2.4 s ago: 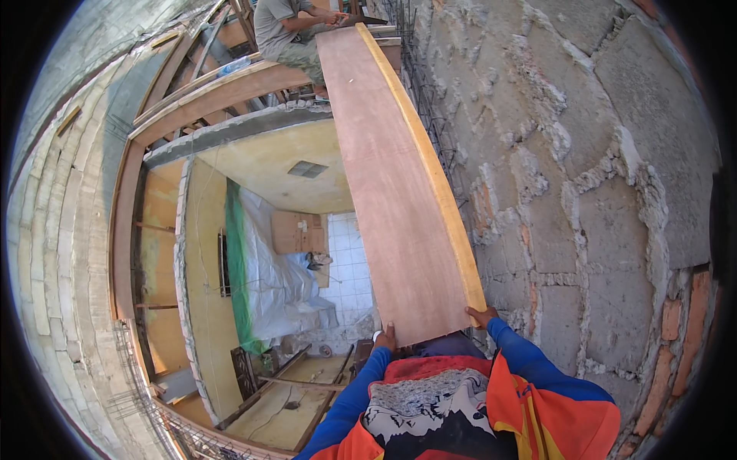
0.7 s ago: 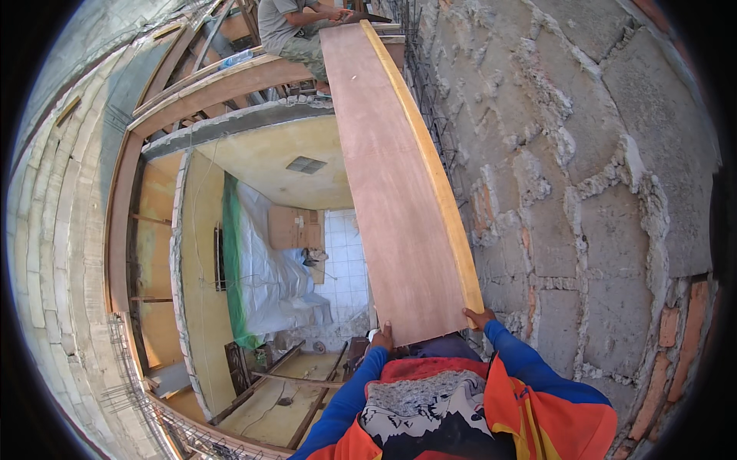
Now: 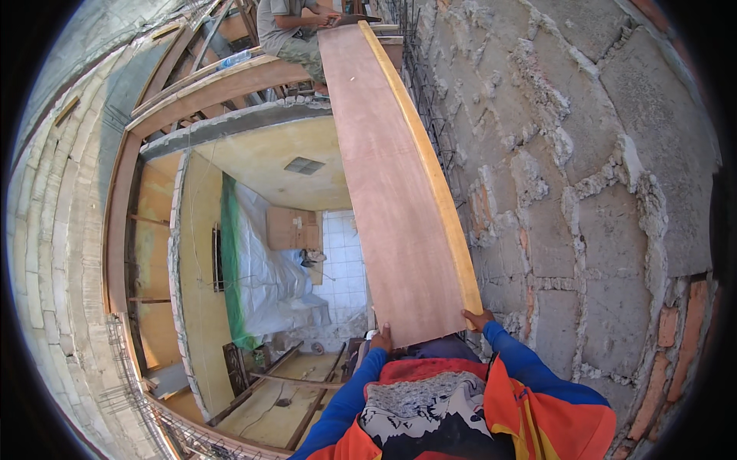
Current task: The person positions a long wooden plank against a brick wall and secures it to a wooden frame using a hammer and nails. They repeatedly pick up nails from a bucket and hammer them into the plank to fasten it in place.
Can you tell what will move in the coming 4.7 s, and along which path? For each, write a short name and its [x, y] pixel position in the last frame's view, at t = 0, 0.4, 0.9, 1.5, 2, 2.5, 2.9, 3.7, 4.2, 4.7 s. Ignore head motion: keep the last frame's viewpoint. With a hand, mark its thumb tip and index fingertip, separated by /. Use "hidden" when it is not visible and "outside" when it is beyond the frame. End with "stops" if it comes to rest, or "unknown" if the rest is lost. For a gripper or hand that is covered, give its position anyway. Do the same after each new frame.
long plywood panel with timber edge: [393, 178] [394, 178] [395, 178] [393, 180] [396, 178] [396, 178] [396, 177] [404, 179] [407, 190] [398, 190]
left hand: [387, 322]/[382, 335] [388, 321]/[384, 336] [387, 322]/[382, 334] [387, 323]/[381, 336] [386, 324]/[382, 336] [386, 324]/[379, 336] [385, 325]/[380, 335] [392, 303]/[375, 300] [473, 266]/[447, 255] [474, 262]/[440, 243]

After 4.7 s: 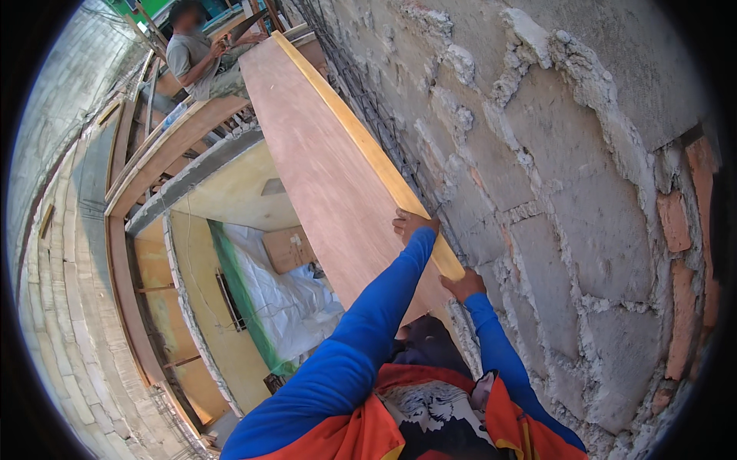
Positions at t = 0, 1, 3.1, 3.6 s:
long plywood panel with timber edge: [336, 178] [335, 186] [346, 219] [347, 206]
left hand: [439, 219]/[397, 213] [429, 229]/[392, 223] [414, 233]/[374, 225] [410, 223]/[380, 217]
right hand: [443, 280]/[458, 276] [495, 297]/[511, 272] unknown

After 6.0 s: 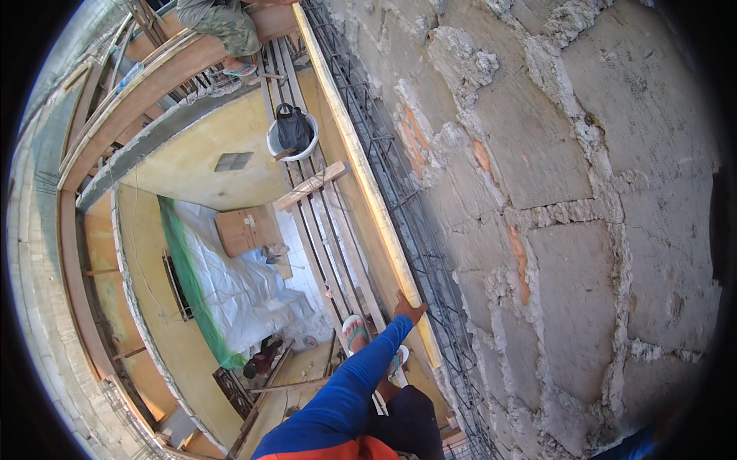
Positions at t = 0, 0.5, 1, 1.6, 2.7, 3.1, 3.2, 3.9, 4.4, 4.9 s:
long plywood panel with timber edge: [366, 195] [375, 194] [405, 227] [404, 252] [373, 255] [386, 266] [384, 266] [386, 205] [395, 215] [400, 221]
left hand: [429, 305]/[398, 289] [433, 299]/[402, 288] [438, 294]/[409, 283] [430, 294]/[417, 284] [385, 282]/[392, 287] [384, 278]/[389, 283] [385, 277]/[391, 282] [399, 268]/[401, 271] stops

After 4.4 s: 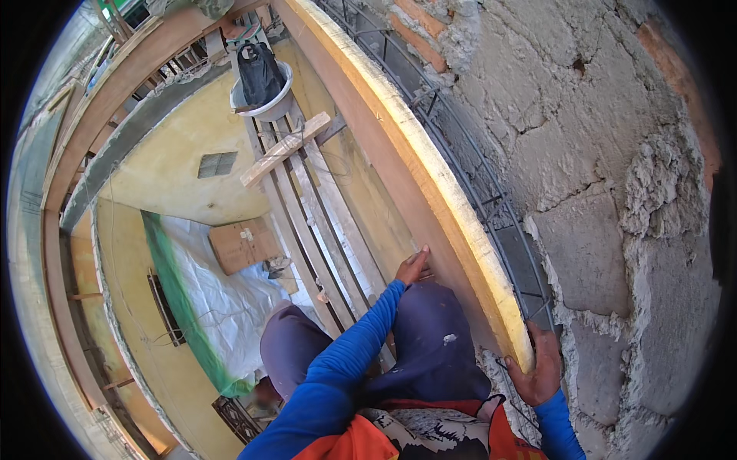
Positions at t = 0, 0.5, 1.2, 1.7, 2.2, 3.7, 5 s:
long plywood panel with timber edge: [409, 155] [417, 164] [423, 168] [415, 161] [415, 150] [423, 176] [389, 141]
left hand: [429, 246]/[430, 253] [427, 249]/[432, 256] [430, 250]/[431, 257] [432, 253]/[428, 260] [436, 254]/[430, 259] [432, 257]/[425, 262] [501, 259]/[450, 257]
right hand: [515, 363]/[536, 325] [510, 363]/[529, 327] [512, 360]/[528, 327] [510, 359]/[527, 330] [513, 356]/[529, 329] [512, 356]/[528, 331] [509, 293]/[532, 261]

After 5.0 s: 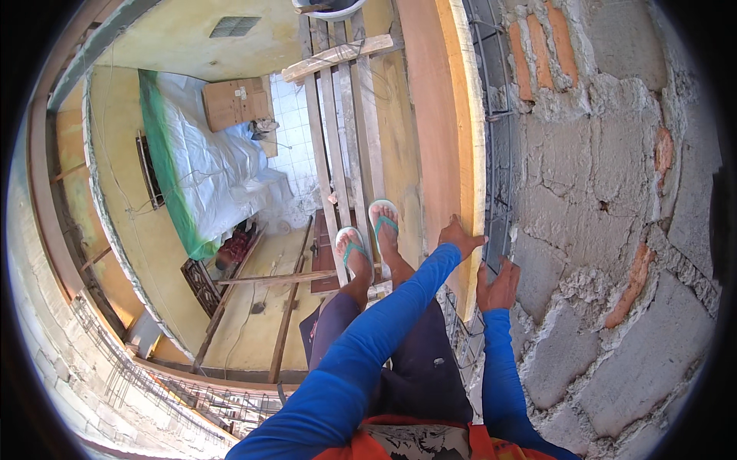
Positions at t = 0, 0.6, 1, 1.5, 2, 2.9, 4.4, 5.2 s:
long plywood panel with timber edge: [447, 109] [445, 59] [443, 57] [442, 56] [443, 65] [435, 17] outside outside
wooden-handled claw hammer: [316, 8] [316, 8] [321, 9] outside [375, 32] [403, 122] [323, 43] [321, 50]
left hand: [485, 241]/[451, 217] [428, 184]/[427, 174] [319, 11]/[307, 7] outside [391, 25]/[384, 30] [476, 105]/[452, 84] outside/[319, 7] [318, 10]/[320, 16]
right hand: [480, 267]/[502, 256] [472, 209]/[499, 180] [470, 219]/[497, 190] [470, 215]/[494, 186] [467, 216]/[490, 192] [482, 185]/[493, 168] outside/[338, 0] [348, 13]/[351, 12]

